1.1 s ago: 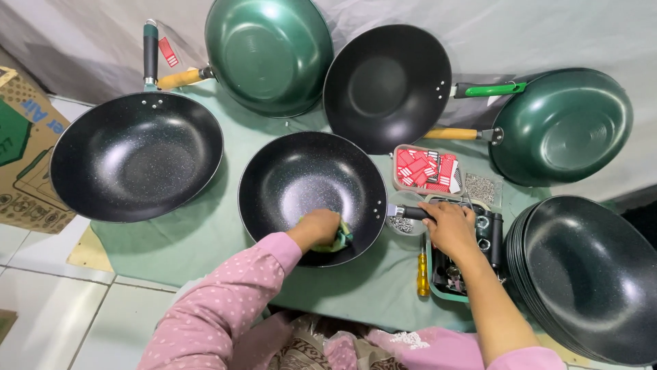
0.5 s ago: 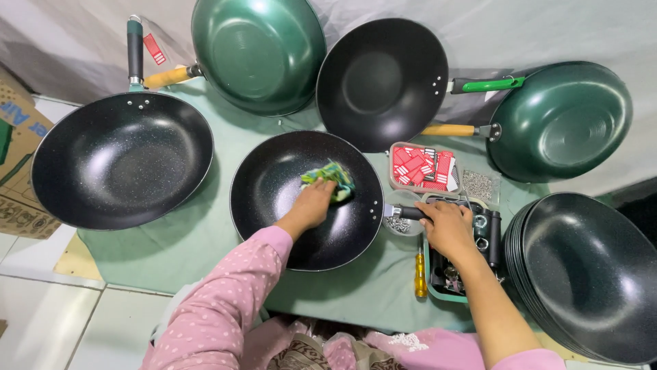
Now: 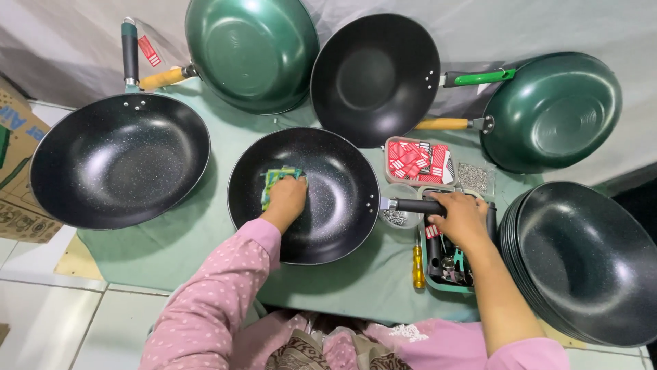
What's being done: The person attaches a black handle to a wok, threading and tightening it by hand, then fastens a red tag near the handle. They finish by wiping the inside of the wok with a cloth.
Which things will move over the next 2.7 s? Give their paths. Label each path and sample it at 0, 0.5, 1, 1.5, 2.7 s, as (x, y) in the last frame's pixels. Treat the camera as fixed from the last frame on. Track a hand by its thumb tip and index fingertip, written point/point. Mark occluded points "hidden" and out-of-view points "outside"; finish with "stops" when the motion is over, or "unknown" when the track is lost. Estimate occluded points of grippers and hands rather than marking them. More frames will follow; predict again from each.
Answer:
green and yellow cloth: (279, 183) (327, 208) (316, 172) (301, 229) (271, 197)
left hand: (297, 185)/(296, 183) (330, 222)/(331, 206) (312, 191)/(315, 181) (307, 218)/(305, 217) (300, 194)/(299, 193)
right hand: (431, 220)/(430, 197) (451, 223)/(459, 200) stops

